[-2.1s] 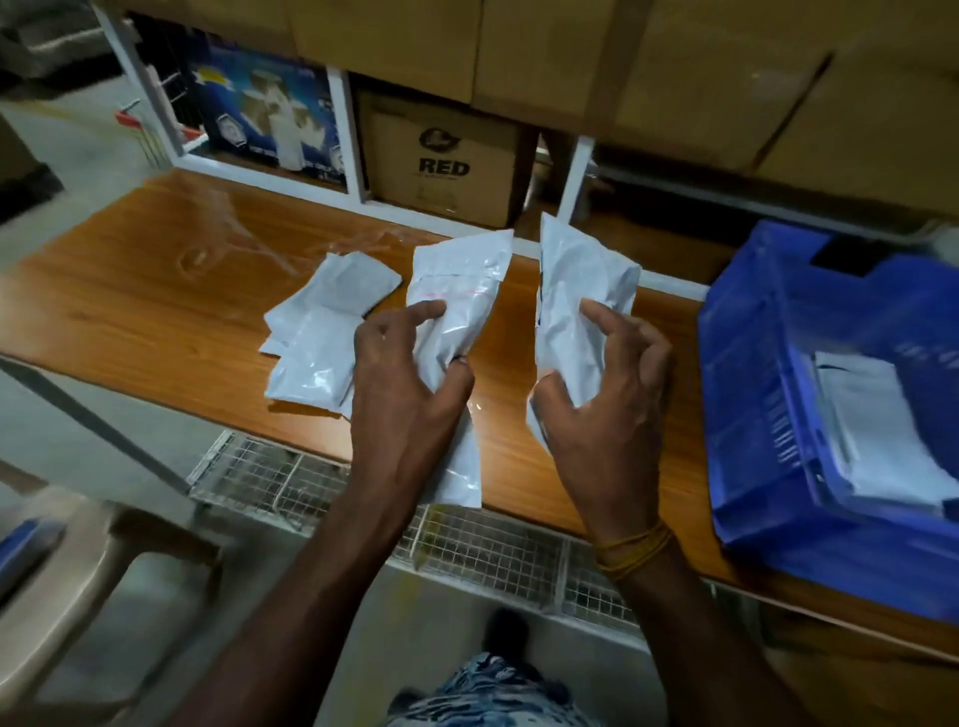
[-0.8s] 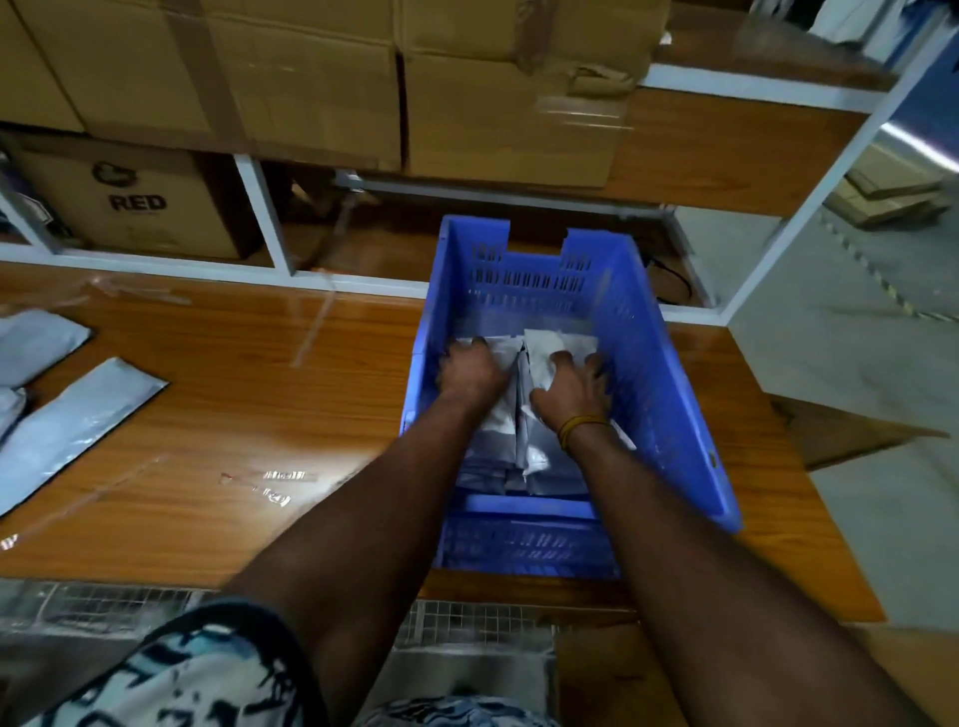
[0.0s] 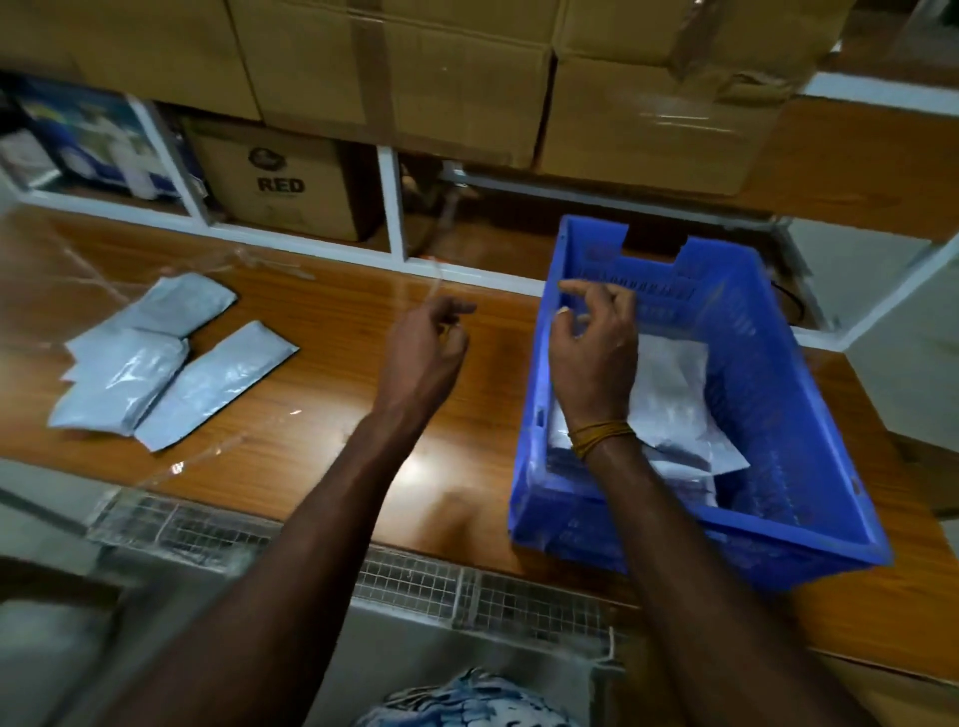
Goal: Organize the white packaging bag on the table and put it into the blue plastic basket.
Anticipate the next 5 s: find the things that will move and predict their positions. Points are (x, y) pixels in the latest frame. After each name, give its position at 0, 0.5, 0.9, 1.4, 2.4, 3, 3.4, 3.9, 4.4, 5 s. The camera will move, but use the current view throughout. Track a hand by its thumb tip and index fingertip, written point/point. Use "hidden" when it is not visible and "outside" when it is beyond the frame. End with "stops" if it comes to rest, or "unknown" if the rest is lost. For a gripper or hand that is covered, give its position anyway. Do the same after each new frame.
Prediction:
white packaging bag: (120, 382) (120, 382) (120, 382) (140, 375) (140, 377) (93, 372) (221, 363) (555, 342) (615, 391) (600, 422)
white packaging bag: (217, 384) (217, 384) (217, 384) (218, 372) (218, 378) (189, 392) (297, 398) (678, 399) (683, 394) (659, 414)
left hand: (458, 329)/(473, 304) (116, 394)/(135, 376) (53, 399)/(70, 380) (143, 378)/(130, 350) (150, 386)/(130, 354) (95, 399)/(61, 355) (242, 398)/(207, 341) (577, 384)/(553, 322) (650, 360)/(613, 333) (612, 373)/(606, 361)
right hand: (566, 309)/(560, 286) (247, 357)/(242, 334) (141, 388)/(165, 361) (173, 370)/(197, 344) (214, 376)/(207, 355) (200, 383)/(192, 347) (308, 389)/(317, 347) (675, 391)/(689, 344) (675, 369)/(682, 350) (664, 349)/(671, 337)

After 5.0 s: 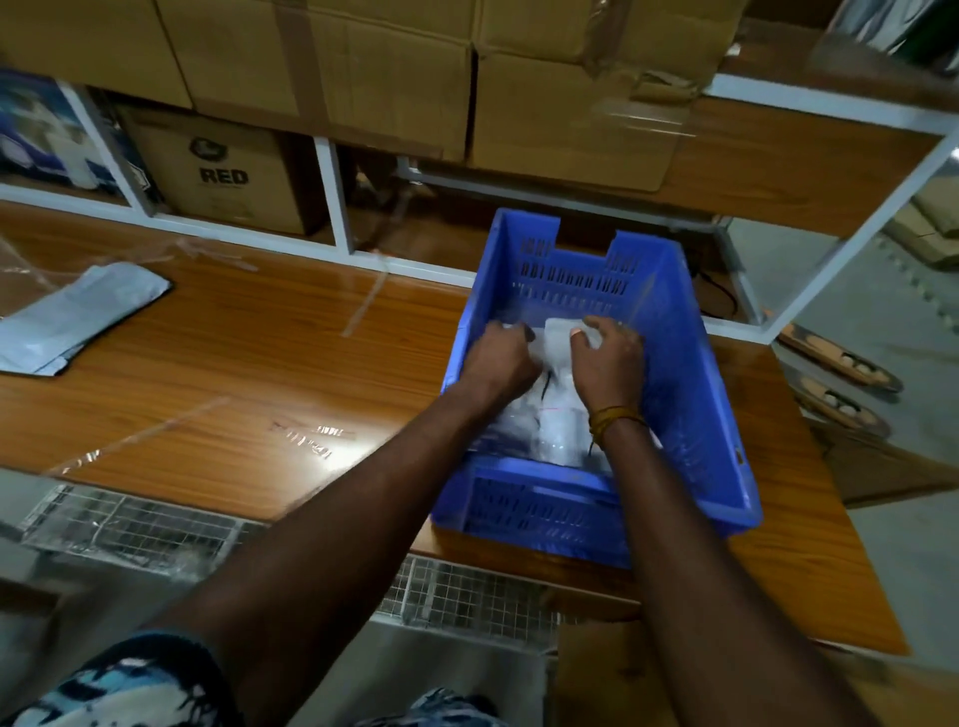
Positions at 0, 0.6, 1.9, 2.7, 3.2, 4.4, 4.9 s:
white packaging bag: (512, 402) (411, 377) hidden hidden hidden hidden hidden
white packaging bag: (75, 315) (75, 315) (75, 315) (142, 314) (174, 313) (71, 313) (56, 364)
white packaging bag: (37, 366) (37, 366) (37, 366) (86, 335) (105, 337) outside outside
left hand: (527, 355)/(525, 345) (175, 360)/(188, 343) outside (32, 317)/(28, 301) (125, 318)/(104, 306) outside outside
right hand: (576, 332)/(585, 321) (241, 336)/(248, 311) (13, 309)/(51, 297) (108, 324)/(110, 308) (137, 318)/(162, 297) (50, 316)/(54, 294) (29, 365)/(48, 334)

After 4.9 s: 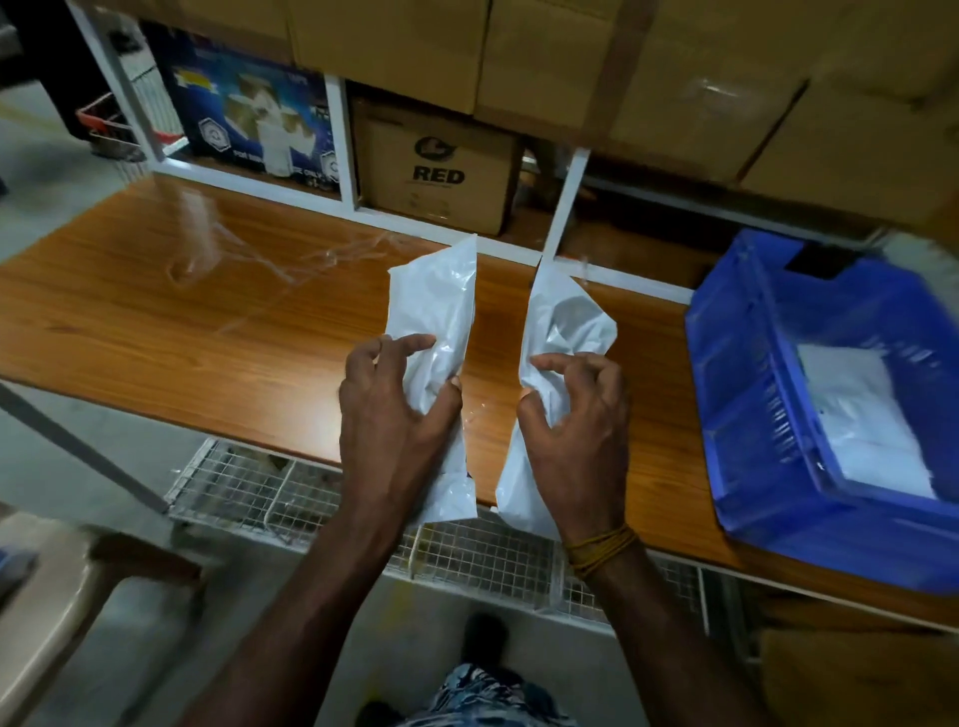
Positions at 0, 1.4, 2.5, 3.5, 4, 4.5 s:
white packaging bag: (554, 393) outside outside stops
white packaging bag: (432, 367) (859, 379) outside stops
blue plastic basket: (832, 412) (832, 412) (849, 416) (955, 539) outside outside
left hand: (455, 383)/(431, 338) (858, 375)/(820, 353) (821, 353)/(791, 333) (907, 411)/(913, 398) outside outside
right hand: (527, 392)/(539, 362) (871, 388)/(871, 371) outside outside outside outside

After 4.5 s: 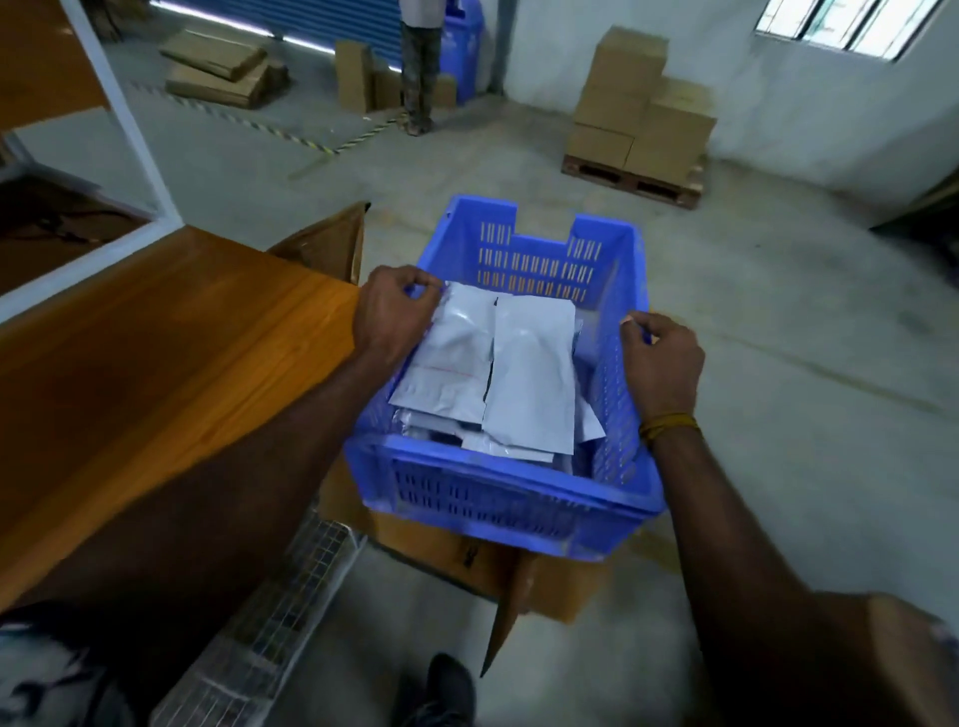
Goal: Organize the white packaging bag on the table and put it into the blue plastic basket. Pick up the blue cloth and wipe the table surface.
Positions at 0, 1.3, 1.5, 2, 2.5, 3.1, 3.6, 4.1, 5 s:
blue plastic basket: (509, 382) (441, 447) stops
left hand: (434, 286)/(438, 289) (408, 363)/(413, 345) (296, 438)/(294, 419) outside unknown
right hand: (629, 326)/(628, 319) (487, 364)/(485, 343) (394, 410)/(387, 383) outside unknown

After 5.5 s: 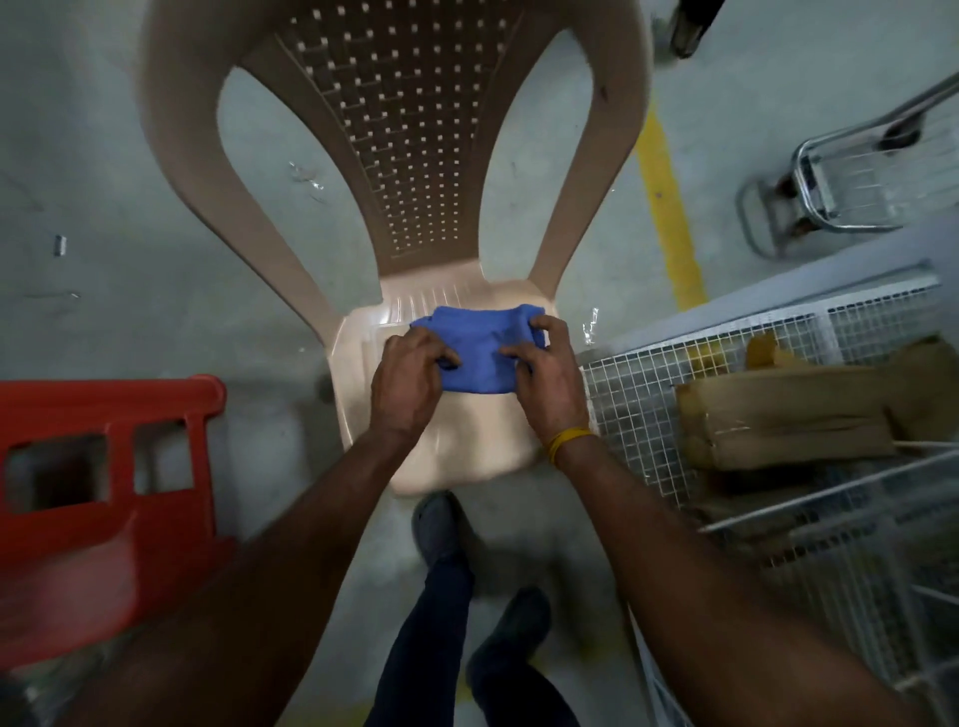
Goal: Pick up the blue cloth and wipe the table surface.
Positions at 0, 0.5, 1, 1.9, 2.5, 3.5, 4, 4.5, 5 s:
blue cloth: (479, 349) (722, 559) hidden outside outside outside outside outside outside
left hand: (423, 371)/(455, 368) (564, 617)/(606, 557) unknown
right hand: (520, 363)/(505, 356) outside/(850, 633) unknown

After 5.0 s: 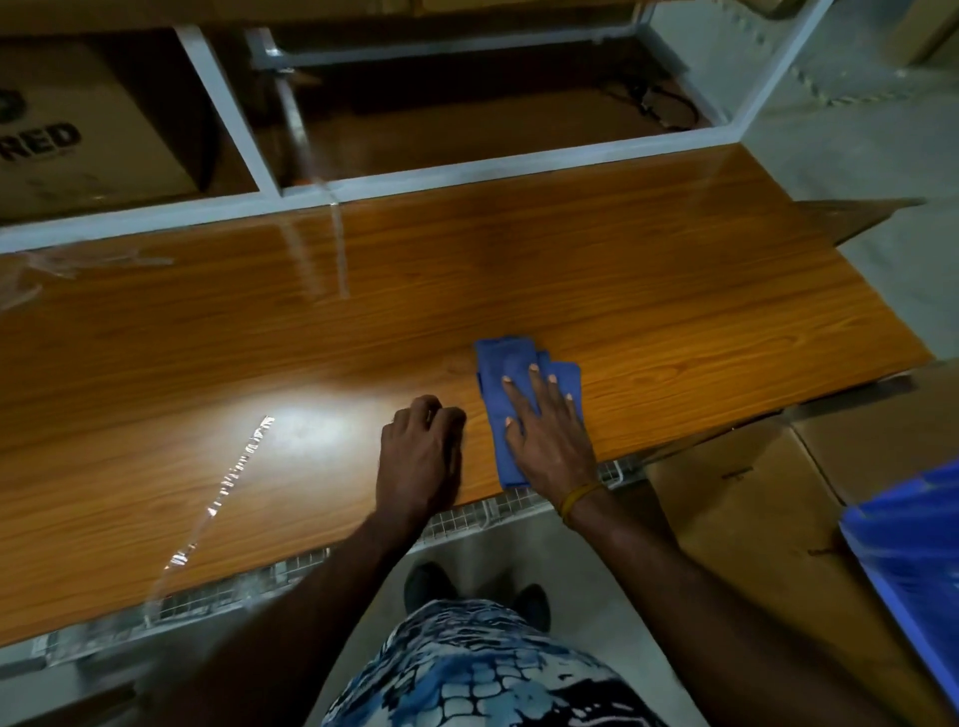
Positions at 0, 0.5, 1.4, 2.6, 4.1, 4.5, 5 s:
blue cloth: (526, 408) (543, 383) (652, 373) (767, 354) (851, 339) (825, 284) (771, 219)
left hand: (454, 433)/(453, 419) (450, 436)/(454, 419) (517, 401)/(518, 392) (646, 361)/(637, 343) (721, 311)/(717, 301) (719, 291)/(721, 274) (691, 251)/(682, 245)
right hand: (510, 422)/(512, 378) (530, 394)/(530, 354) (620, 378)/(645, 349) (736, 355)/(753, 335) (819, 330)/(853, 327) (797, 280)/(827, 269) (747, 219)/(767, 212)

